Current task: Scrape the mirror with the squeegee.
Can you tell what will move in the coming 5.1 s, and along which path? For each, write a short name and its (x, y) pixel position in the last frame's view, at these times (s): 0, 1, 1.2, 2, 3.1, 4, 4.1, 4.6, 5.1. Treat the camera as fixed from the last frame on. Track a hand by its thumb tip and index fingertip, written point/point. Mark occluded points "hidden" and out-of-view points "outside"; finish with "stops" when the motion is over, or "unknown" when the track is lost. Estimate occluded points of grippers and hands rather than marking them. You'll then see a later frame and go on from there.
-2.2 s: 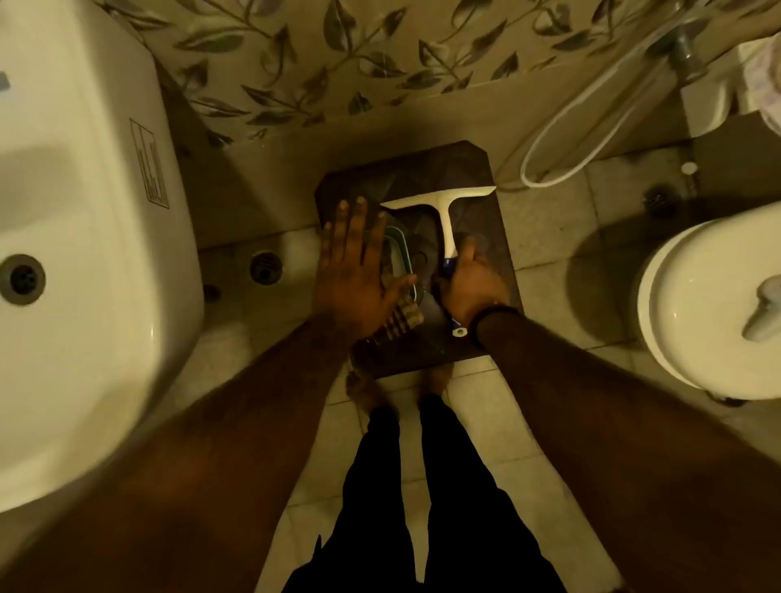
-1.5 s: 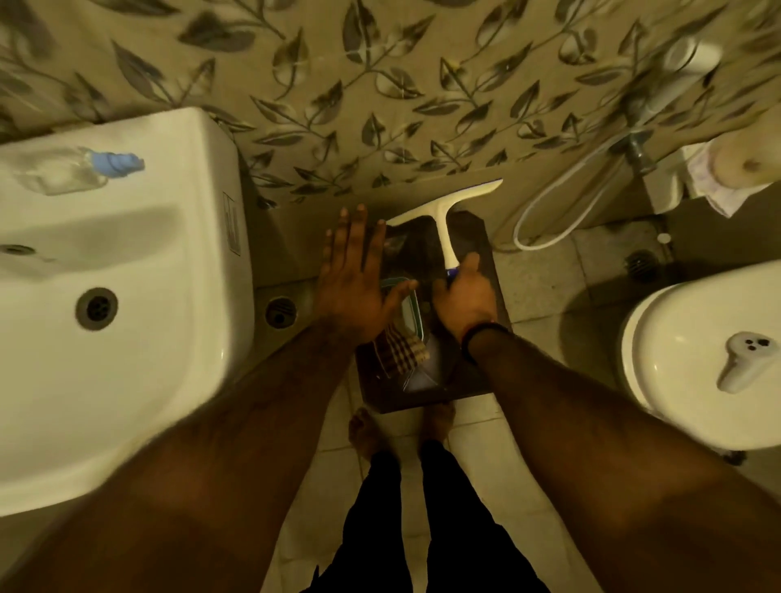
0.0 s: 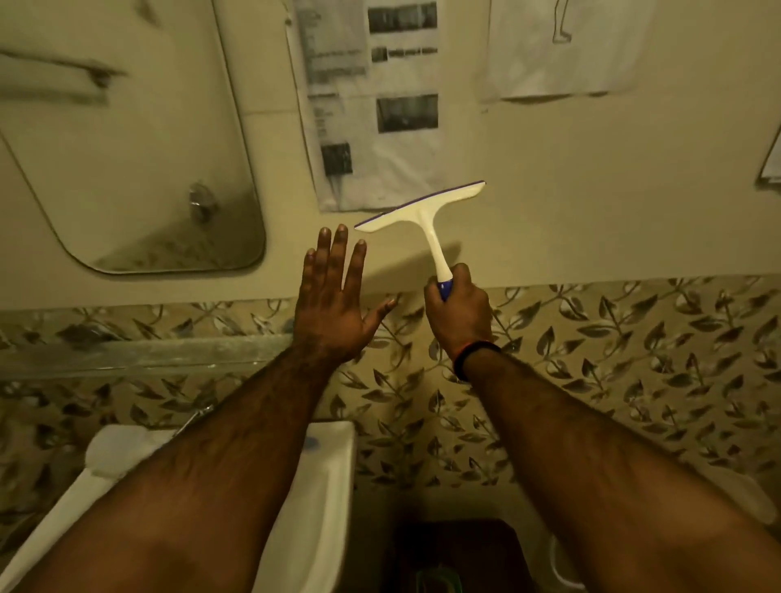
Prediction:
white squeegee with blue handle: (431, 234) (230, 157) (201, 147) outside outside outside outside (148, 103) (173, 207)
left hand: (388, 299)/(355, 241) (175, 270)/(97, 207) (150, 274)/(62, 212) (143, 269)/(48, 216) (147, 270)/(72, 210) (150, 272)/(79, 212) (149, 271)/(80, 214) (154, 272)/(83, 217) (155, 281)/(84, 226)
right hand: (431, 281)/(445, 283) (241, 217)/(260, 212) (210, 208)/(232, 205) (121, 59)/(139, 66) outside/(114, 1) (92, 12)/(116, 22) (97, 29)/(117, 41) (139, 157)/(154, 160) (163, 255)/(168, 257)

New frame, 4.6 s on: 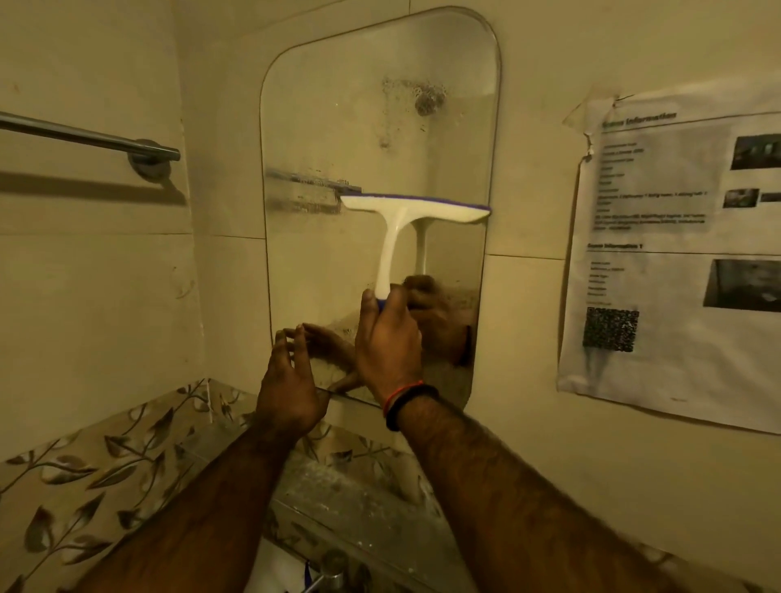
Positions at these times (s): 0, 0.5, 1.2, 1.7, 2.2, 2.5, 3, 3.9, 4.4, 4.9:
white squeegee with blue handle: (392, 237) (378, 340) (376, 386) (374, 384) (378, 389) (383, 397) (390, 411) (417, 437) (425, 443) (430, 448)
left hand: (336, 390)/(298, 326) (334, 400)/(296, 334) (330, 411)/(291, 345) (331, 417)/(294, 351) (335, 419)/(299, 356) (336, 421)/(299, 357) (344, 422)/(306, 359) (359, 427)/(323, 365) (360, 426)/(323, 364) (367, 428)/(328, 364)
right hand: (366, 290)/(377, 291) (352, 395)/(355, 396) (348, 439)/(354, 444) (354, 442)/(358, 446) (371, 449)/(378, 430) (384, 457)/(393, 424) (396, 475)/(402, 441) (430, 502)/(440, 480) (447, 511)/(455, 486) (454, 516)/(463, 496)

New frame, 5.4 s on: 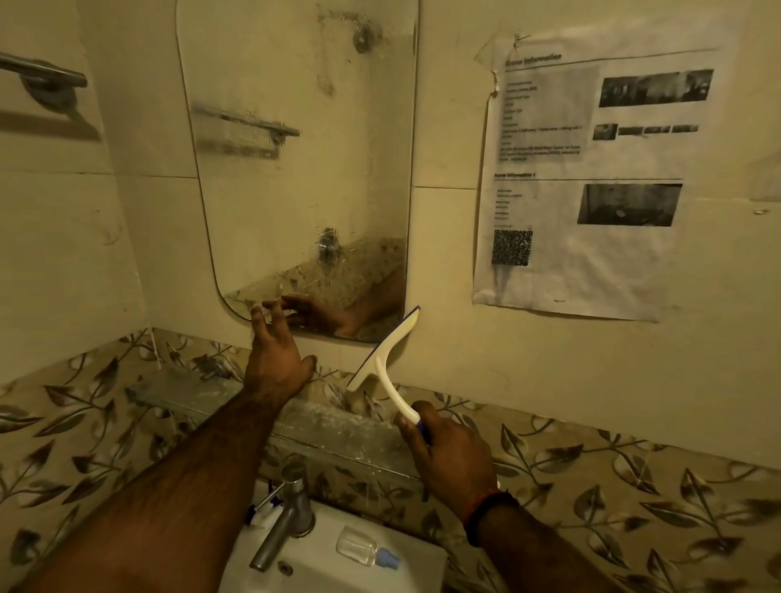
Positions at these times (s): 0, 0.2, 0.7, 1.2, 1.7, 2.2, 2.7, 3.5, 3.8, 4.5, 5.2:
white squeegee with blue handle: (382, 369) (372, 332) (271, 93) (259, 37) (262, 26) (272, 131) (282, 243) (321, 305) (335, 331) (356, 339) (265, 139)
left hand: (316, 356)/(274, 299) (313, 358)/(273, 300) (287, 337)/(240, 276) (265, 322)/(220, 266) (262, 328)/(215, 272) (269, 342)/(225, 290) (285, 362)/(243, 314) (313, 373)/(266, 321) (318, 376)/(274, 323) (305, 376)/(258, 318) (268, 307)/(221, 241)
right hand: (405, 422)/(409, 411) (391, 387)/(401, 388) (279, 152)/(294, 164) (260, 86)/(275, 103) (260, 77)/(275, 93) (268, 181)/(281, 194) (289, 286)/(301, 294) (331, 349)/(345, 356) (346, 373)/(361, 383) (368, 388)/(382, 398) (270, 187)/(283, 200)

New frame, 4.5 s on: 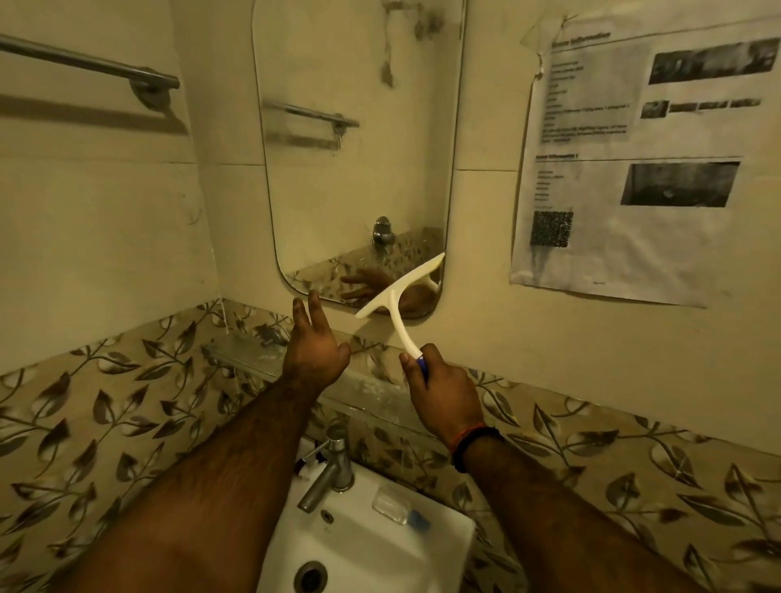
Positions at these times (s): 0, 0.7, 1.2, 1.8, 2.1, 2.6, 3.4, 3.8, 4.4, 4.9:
white squeegee with blue handle: (395, 312) (322, 128) (282, 30) (273, 10) (269, 28) (278, 130) (303, 270) (322, 281) (354, 304) (363, 311)
left hand: (350, 345)/(311, 290) (319, 281)/(282, 221) (304, 260)/(264, 204) (294, 257)/(263, 202) (296, 267)/(264, 212) (291, 292)/(261, 239) (303, 319)/(272, 265) (320, 328)/(290, 271) (341, 334)/(307, 278) (351, 339)/(316, 280)
right hand: (404, 356)/(417, 367) (325, 171)/(336, 183) (280, 81)/(293, 100) (266, 56)/(284, 70) (264, 71)/(279, 84) (277, 169)/(292, 180) (307, 304)/(319, 313) (332, 315)/(345, 325) (364, 337)/(381, 348) (372, 345)/(389, 354)

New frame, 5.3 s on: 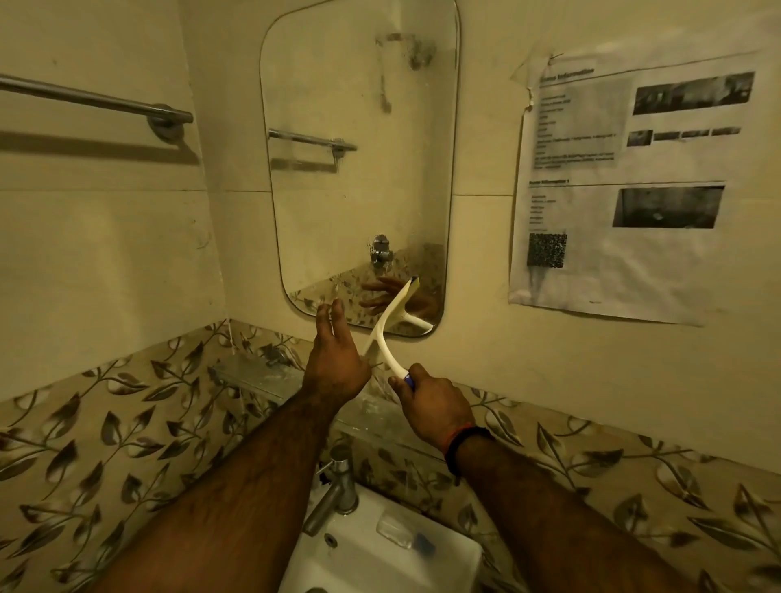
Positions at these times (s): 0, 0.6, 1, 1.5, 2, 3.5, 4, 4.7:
white squeegee with blue handle: (381, 341) (404, 353) (399, 335) (328, 202) (294, 98) (299, 273) (319, 300) (349, 304)
left hand: (364, 361)/(338, 298) (385, 363)/(361, 301) (369, 356)/(345, 293) (315, 300)/(288, 236) (299, 290)/(272, 232) (290, 326)/(265, 271) (314, 330)/(290, 277) (343, 331)/(320, 275)
right hand: (391, 376)/(407, 382) (416, 395)/(431, 404) (410, 379)/(423, 390) (331, 246)/(342, 260) (288, 148)/(297, 155) (309, 309)/(317, 313) (339, 329)/(350, 332) (377, 327)/(387, 333)

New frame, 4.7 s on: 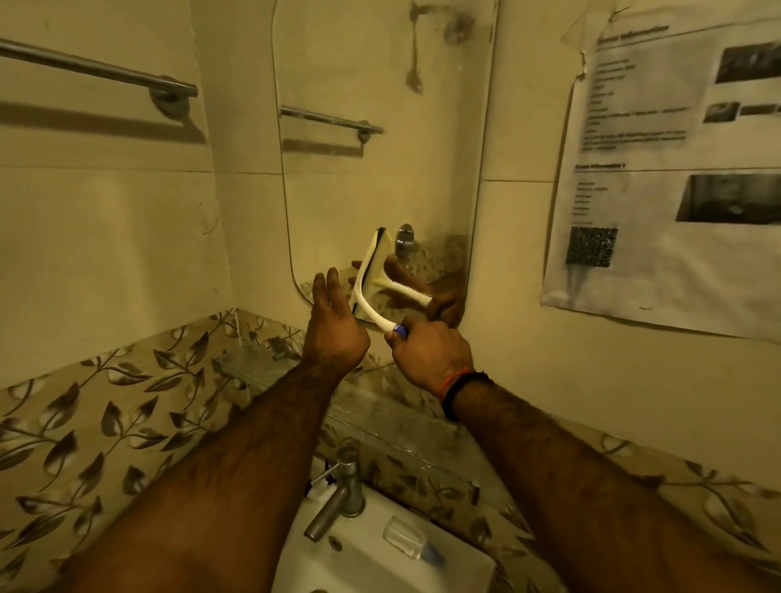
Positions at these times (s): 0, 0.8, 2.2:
white squeegee with blue handle: (361, 300) (416, 321) (462, 341)
left hand: (354, 328)/(331, 267) (404, 337)/(380, 268) (414, 345)/(392, 280)
right hand: (392, 326)/(402, 332) (449, 357)/(461, 365) (490, 384)/(507, 391)

